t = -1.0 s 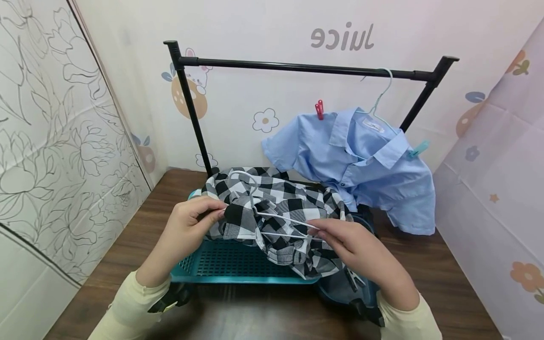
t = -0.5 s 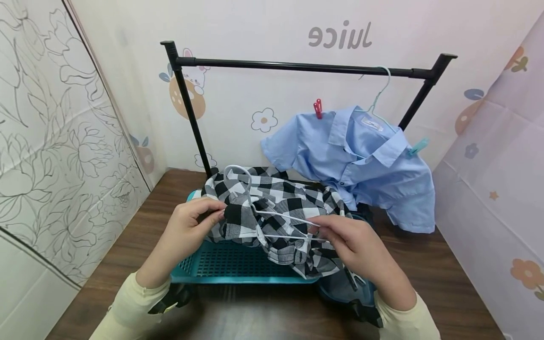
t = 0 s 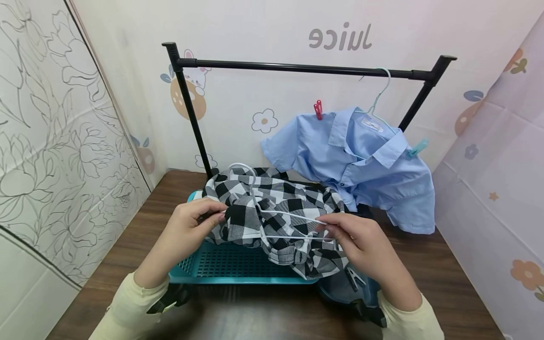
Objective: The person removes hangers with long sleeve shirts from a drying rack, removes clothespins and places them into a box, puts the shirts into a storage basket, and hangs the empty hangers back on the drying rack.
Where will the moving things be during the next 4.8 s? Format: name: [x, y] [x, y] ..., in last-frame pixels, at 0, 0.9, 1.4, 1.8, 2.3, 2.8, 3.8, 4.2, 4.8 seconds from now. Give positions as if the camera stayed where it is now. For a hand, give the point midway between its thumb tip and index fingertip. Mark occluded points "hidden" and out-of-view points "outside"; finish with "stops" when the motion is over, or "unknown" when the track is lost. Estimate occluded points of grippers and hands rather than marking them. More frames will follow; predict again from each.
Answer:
white wire hanger: [269, 219] [280, 216] [290, 213] [299, 212] [311, 210] [326, 207] [349, 200] [361, 196] [367, 191]
left hand: [233, 215] [231, 215] [230, 216] [231, 218] [230, 218] [224, 214] [208, 207] [204, 206] [205, 213]
right hand: [332, 227] [352, 221] [368, 218] [379, 217] [392, 215] [404, 213] [432, 212] [448, 212] [454, 209]

